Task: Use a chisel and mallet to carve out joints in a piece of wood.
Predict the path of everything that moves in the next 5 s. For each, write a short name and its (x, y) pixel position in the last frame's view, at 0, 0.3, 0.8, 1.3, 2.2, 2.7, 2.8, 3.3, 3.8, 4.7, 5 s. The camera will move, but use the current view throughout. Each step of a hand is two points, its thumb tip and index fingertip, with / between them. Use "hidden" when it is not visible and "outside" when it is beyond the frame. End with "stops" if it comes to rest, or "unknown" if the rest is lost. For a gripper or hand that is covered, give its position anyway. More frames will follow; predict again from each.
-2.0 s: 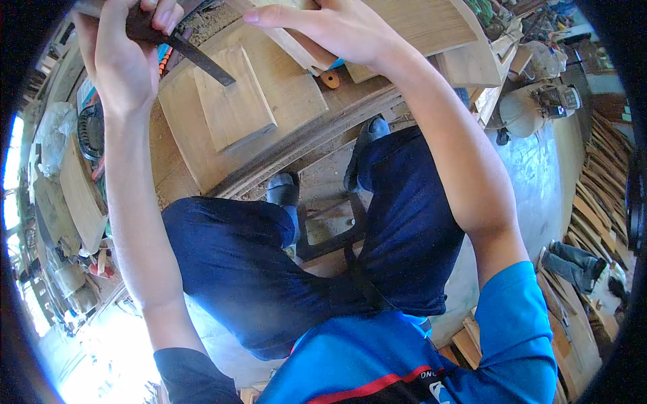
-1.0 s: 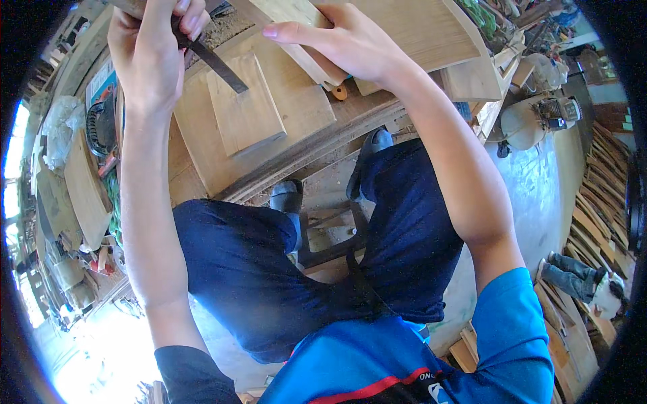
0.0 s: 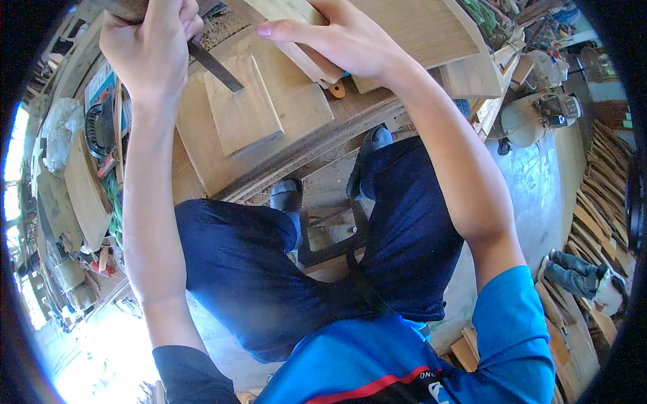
right hand: (259, 38)/(293, 43) (257, 43)/(293, 48) (266, 20)/(287, 42) (265, 23)/(283, 41) (257, 38)/(297, 53) (265, 30)/(287, 42) (266, 25)/(286, 37) unknown

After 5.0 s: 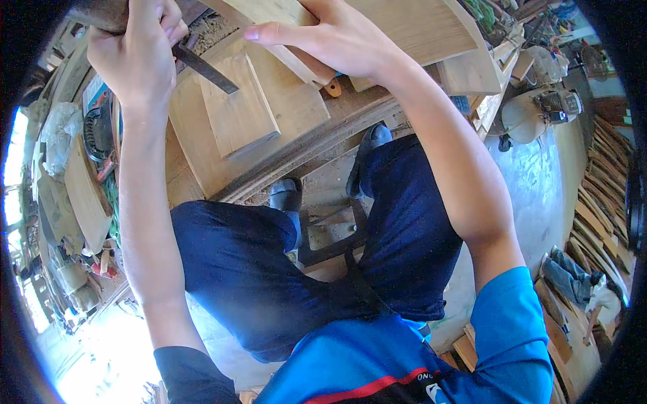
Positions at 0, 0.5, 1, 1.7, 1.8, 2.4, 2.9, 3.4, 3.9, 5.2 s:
chisel with dark wooden handle: (179, 50) (180, 51) (137, 5) outside (155, 2) outside outside (139, 8) outside outside
long wooden plank with notched end: (273, 14) (273, 15) outside hidden hidden hidden hidden hidden hidden hidden
left hand: outside/(155, 2) outside outside outside outside outside outside outside outside outside
right hand: (253, 26)/(281, 43) (253, 28)/(282, 43) (253, 27)/(296, 34) unknown

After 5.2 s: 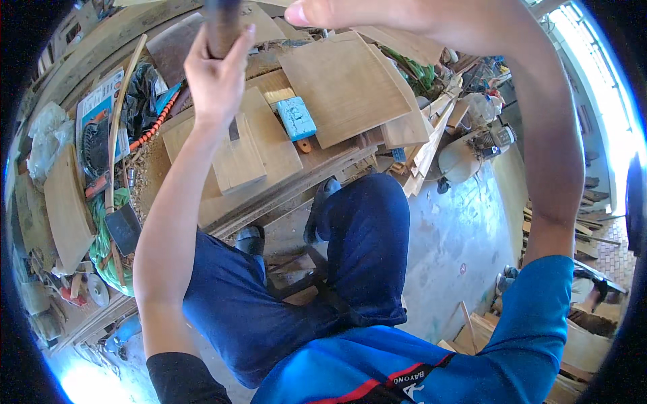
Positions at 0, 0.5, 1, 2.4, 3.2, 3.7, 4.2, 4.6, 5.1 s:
chisel with dark wooden handle: (221, 42) (217, 46) (214, 47) (239, 36) (217, 51) (229, 48) (217, 48) (220, 48) (178, 61)
long wooden plank with notched end: (399, 38) (384, 25) (382, 19) hidden (306, 26) (292, 1) outside outside (356, 27)
left hand: (252, 31)/(243, 36) (248, 31)/(238, 40) (245, 33)/(238, 42) (254, 33)/(248, 37) (241, 39)/(238, 43) (255, 39)/(248, 44) (245, 40)/(237, 47) (245, 38)/(240, 43) (206, 39)/(199, 48)
right hand: (318, 16)/(366, 24) outside/(343, 6) outside/(339, 3) outside (258, 3)/(332, 34) (253, 7)/(299, 18) outside (286, 24)/(321, 9) (349, 8)/(325, 32)

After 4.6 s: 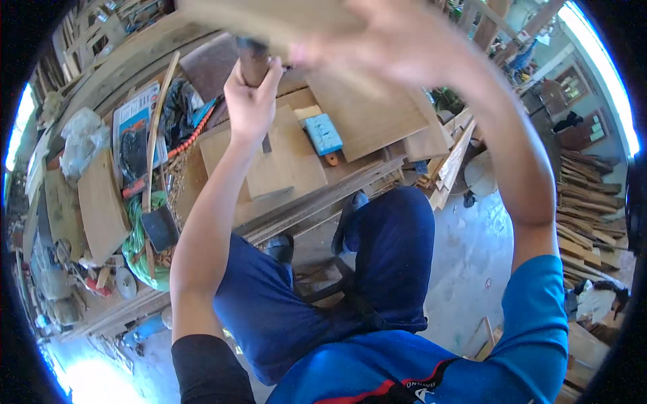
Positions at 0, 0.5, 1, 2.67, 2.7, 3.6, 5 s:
chisel with dark wooden handle: (255, 71) (218, 81) (210, 111) (224, 112) (225, 113) (214, 125) (209, 133)
long wooden plank with notched end: (293, 25) (368, 54) (336, 90) (318, 106) (318, 105) (311, 99) (333, 154)
left hand: (276, 63)/(272, 67) (242, 63)/(237, 71) (178, 59)/(180, 80) (200, 61)/(203, 85) (199, 61)/(201, 86) (178, 79)/(185, 101) (172, 92)/(180, 115)
right hand: (309, 56)/(339, 38) (359, 39)/(344, 58) (327, 100)/(333, 104) (315, 129)/(327, 122) (315, 129)/(327, 122) (310, 126)/(323, 121) (340, 175)/(360, 172)

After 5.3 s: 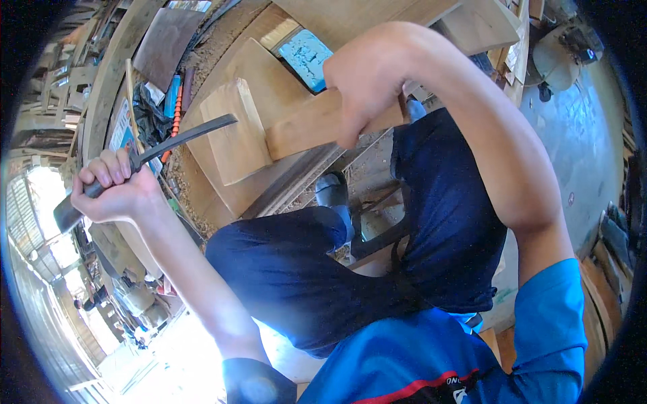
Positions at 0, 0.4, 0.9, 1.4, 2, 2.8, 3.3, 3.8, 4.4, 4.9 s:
chisel with dark wooden handle: (135, 162) (131, 164) (126, 157) (130, 139) (132, 147) stops
long wooden plank with notched end: (323, 119) (309, 110) (294, 123) (295, 120) stops
small rectangular wooden block: (236, 131) (226, 136) (212, 138) (208, 140) (214, 136) stops
left hand: (73, 179)/(92, 181) (71, 180)/(89, 183) (83, 143)/(94, 159) (79, 125)/(93, 140) (84, 141)/(93, 154) (85, 148)/(95, 161) (86, 149)/(95, 162) unknown
right hand: (355, 141)/(377, 107) (344, 132)/(352, 93) (321, 147)/(335, 102) (324, 146)/(340, 100) (327, 147)/(343, 106) stops

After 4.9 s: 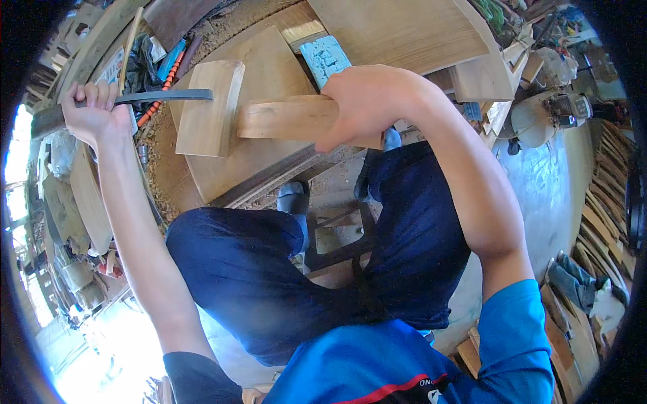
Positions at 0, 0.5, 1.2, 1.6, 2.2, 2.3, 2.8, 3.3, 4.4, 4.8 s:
left hand: (77, 81)/(80, 99) (78, 79)/(81, 97) (80, 74)/(81, 94) (79, 72)/(83, 91) (81, 70)/(83, 89) (82, 68)/(84, 87) (80, 71)/(83, 91) stops

